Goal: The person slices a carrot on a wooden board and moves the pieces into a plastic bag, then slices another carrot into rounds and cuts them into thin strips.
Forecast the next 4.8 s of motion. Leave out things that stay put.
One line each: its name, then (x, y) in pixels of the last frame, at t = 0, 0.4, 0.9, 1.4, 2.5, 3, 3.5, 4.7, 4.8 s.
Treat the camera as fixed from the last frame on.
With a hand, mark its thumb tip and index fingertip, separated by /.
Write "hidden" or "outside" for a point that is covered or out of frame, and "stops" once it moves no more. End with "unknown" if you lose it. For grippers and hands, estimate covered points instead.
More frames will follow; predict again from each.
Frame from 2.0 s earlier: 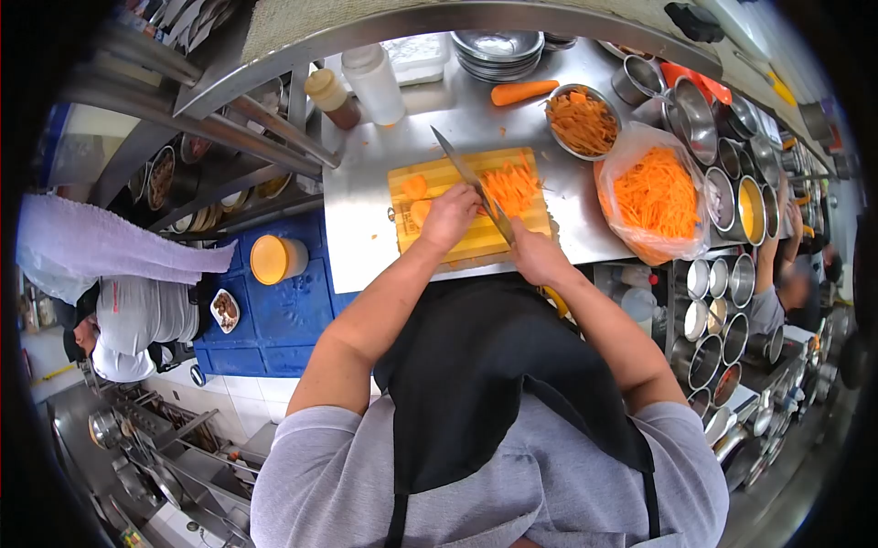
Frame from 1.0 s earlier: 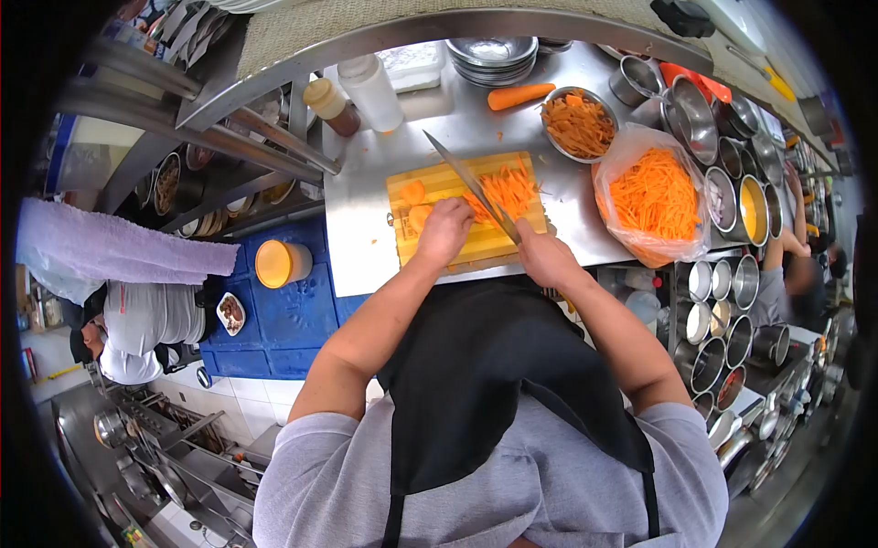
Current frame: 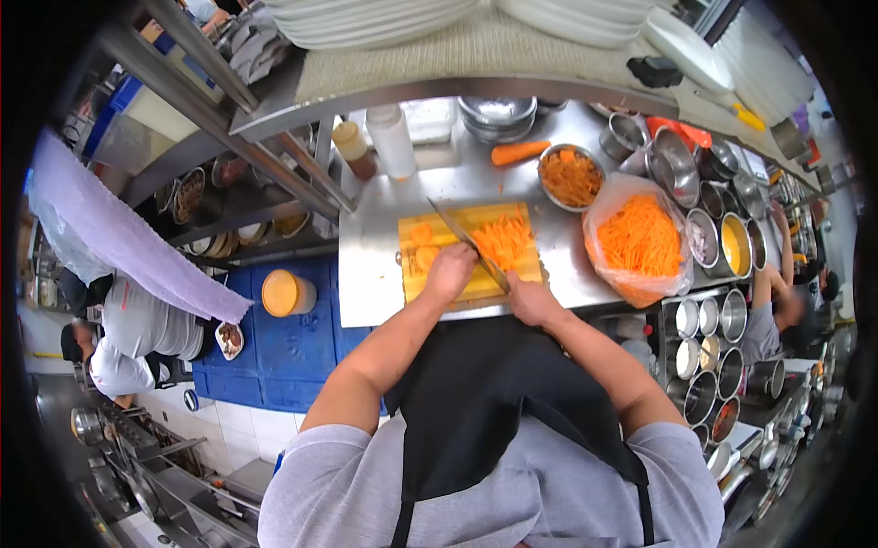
yellow-handled chef's knife: (488, 266) (495, 265) (490, 262) (507, 275) (498, 272) (521, 268) (558, 266) (581, 281) (588, 286)
left hand: (471, 262)/(473, 261) (475, 263)/(483, 242) (482, 257)/(481, 241) (468, 267)/(468, 247) (464, 259)/(475, 249) (500, 272)/(506, 261) (499, 241)/(510, 231) (509, 281)/(514, 243) (498, 275)/(500, 238)
right hand: (515, 295)/(514, 282) (511, 275)/(516, 257) (770, 377)/(776, 356) (756, 507)/(804, 465) (510, 305)/(518, 280) (533, 297)/(527, 272) (589, 300)/(580, 280) (621, 328)/(630, 303) (635, 340)/(644, 314)

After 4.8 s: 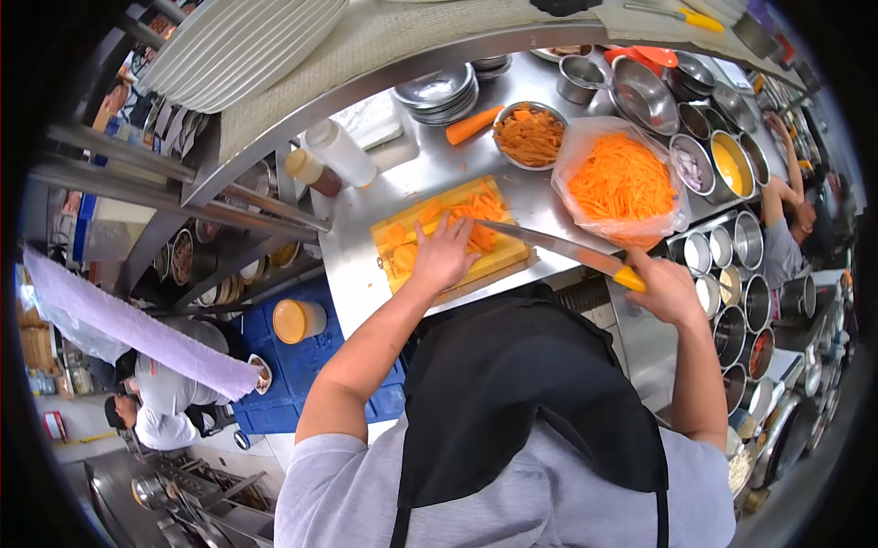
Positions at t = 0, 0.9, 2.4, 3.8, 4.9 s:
yellow-handled chef's knife: (565, 248) (515, 239) (482, 260) (475, 269) (446, 257)
stack of round carrot slices: (406, 256) (406, 256) (417, 259) (433, 252) (422, 257)
left hand: (475, 257)/(468, 219) (395, 239)/(381, 229) (420, 280)/(406, 247) (441, 265)/(420, 241) (425, 255)/(426, 250)
right hand: (630, 296)/(634, 265) (559, 285)/(571, 283) (532, 290)/(526, 274) (511, 305)/(511, 291) (482, 291)/(477, 278)

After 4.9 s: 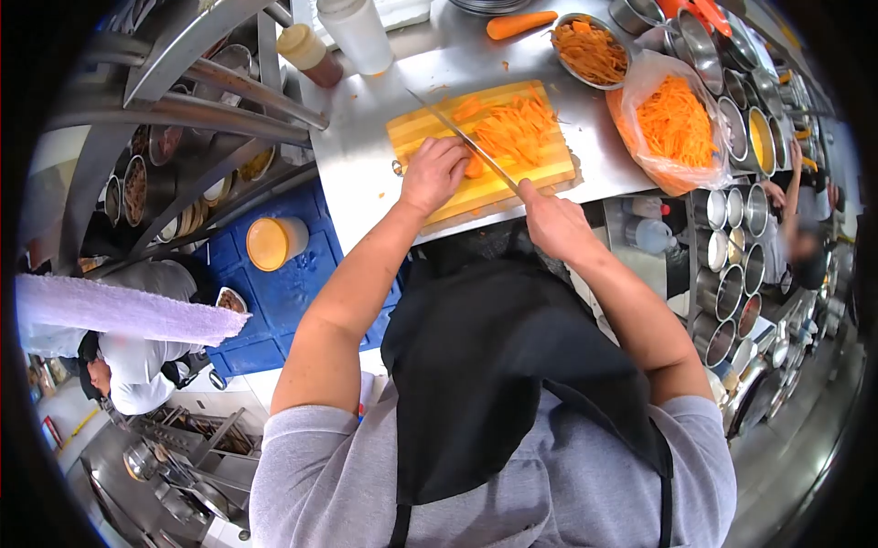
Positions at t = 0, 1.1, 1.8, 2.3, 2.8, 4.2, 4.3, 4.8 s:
yellow-handled chef's knife: (494, 167) (482, 157) (484, 165) (475, 158) (483, 166) (473, 162) (479, 162) (476, 170)
right hand: (538, 213)/(531, 197) (526, 205)/(521, 190) (528, 209)/(523, 198) (521, 201)/(516, 188) (535, 214)/(530, 203) (518, 204)/(512, 189) (525, 203)/(518, 189) (522, 216)/(516, 203)

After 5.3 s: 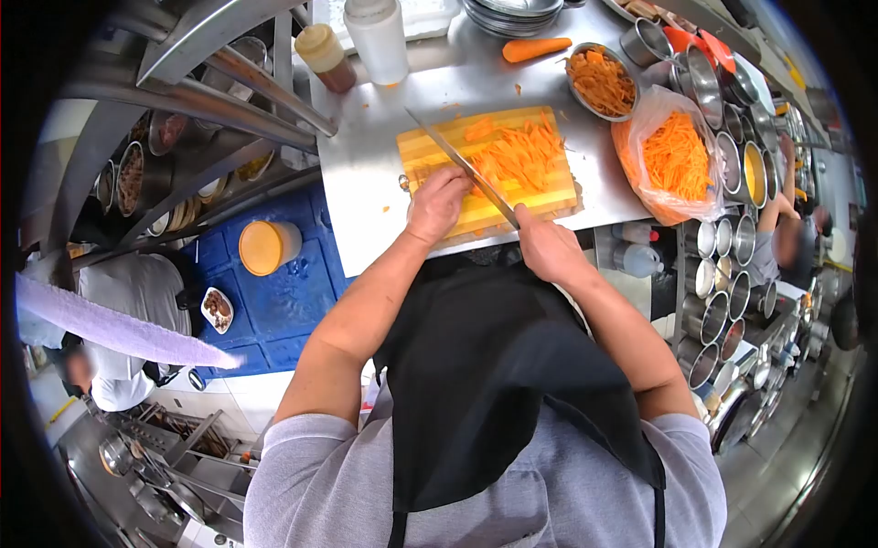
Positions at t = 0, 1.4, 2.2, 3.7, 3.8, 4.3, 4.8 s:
yellow-handled chef's knife: (490, 192) (479, 187) (478, 189) (474, 187) (474, 185) (473, 186) (479, 189)
right hand: (529, 236)/(526, 223) (515, 229)/(512, 214) stops

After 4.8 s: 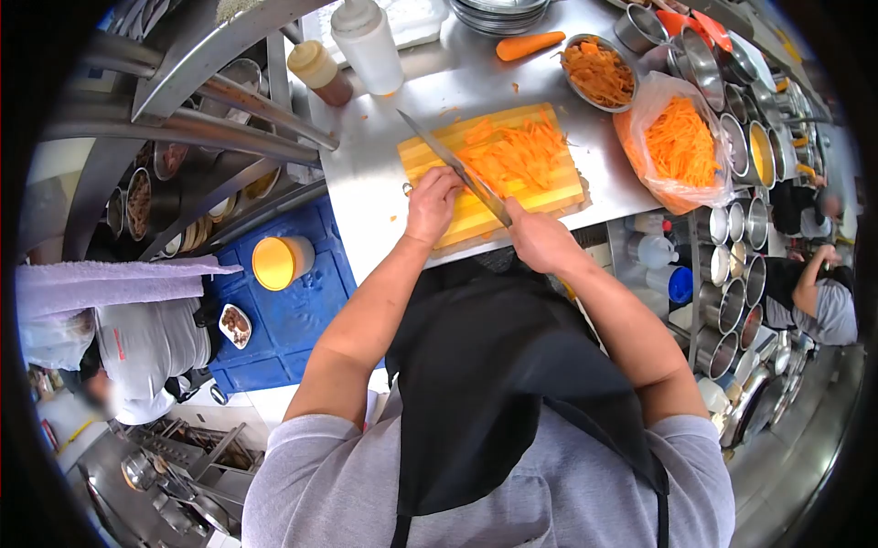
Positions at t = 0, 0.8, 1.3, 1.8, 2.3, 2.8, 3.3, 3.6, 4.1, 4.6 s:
yellow-handled chef's knife: (483, 192) (512, 173) (547, 197) (622, 184) (568, 200) (597, 212) (601, 211) (595, 210) (568, 218) (571, 222)
pile of thin carrot strips: (514, 155) (514, 155) (533, 152) (522, 161) (504, 168) (512, 169) (498, 168) (513, 168) (505, 151) (516, 145)
left hand: (453, 188)/(460, 183) (450, 187)/(456, 166) (510, 185)/(524, 161) (473, 170)/(461, 135) (474, 165)/(452, 136) (511, 157)/(503, 137) (458, 158)/(437, 145) (519, 152)/(477, 138) (534, 149)/(507, 131) (531, 150)/(522, 132)
right hand: (517, 231)/(515, 212) (550, 228)/(546, 207) (591, 227)/(585, 207) (655, 236)/(650, 211) (603, 243)/(590, 216) (618, 240)/(612, 238) (625, 239)/(619, 224) (618, 231)/(611, 220) (582, 237)/(578, 220) (580, 253)/(578, 234)

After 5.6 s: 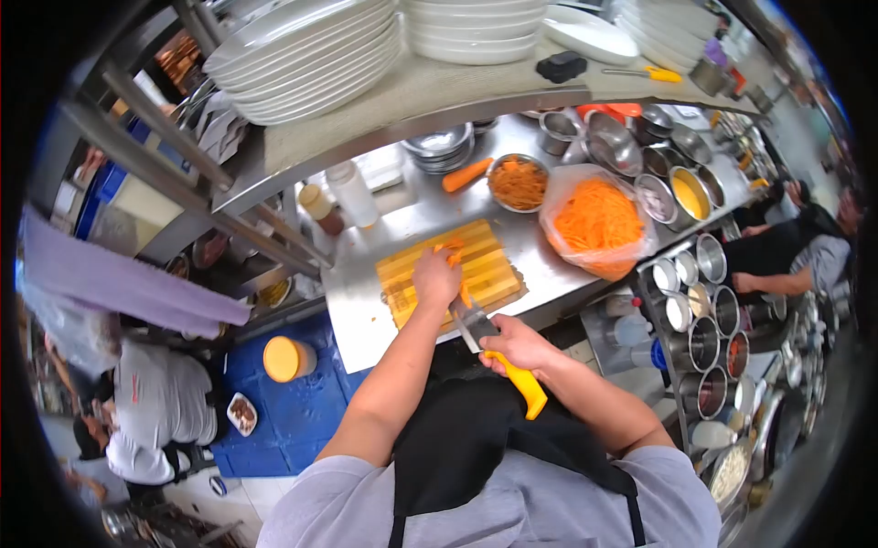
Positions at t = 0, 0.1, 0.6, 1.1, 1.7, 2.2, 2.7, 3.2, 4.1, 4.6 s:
yellow-handled chef's knife: (473, 323) (485, 322) (639, 287) (673, 302) (663, 273) (667, 276) (679, 312) (675, 306) (589, 308) (567, 308)
pile of thin carrot strips: (447, 263) (459, 258) (624, 210) (599, 212) hidden hidden hidden hidden hidden hidden
left hand: (455, 265)/(451, 254) (467, 261)/(464, 249) (634, 217)/(636, 202) (621, 224)/(622, 209) (652, 218)/(659, 197) (661, 234)/(663, 214) (626, 198)/(624, 174) (591, 193)/(591, 183) (461, 253)/(454, 231) (453, 282)/(453, 260)
right hand: (478, 341)/(479, 335) (488, 342)/(489, 335) (637, 307)/(640, 300) (671, 328)/(670, 321) (664, 290)/(660, 285) (667, 287)/(664, 279) (683, 345)/(678, 331) (678, 337)/(676, 324) (605, 352)/(604, 334) (594, 352)/(595, 332)

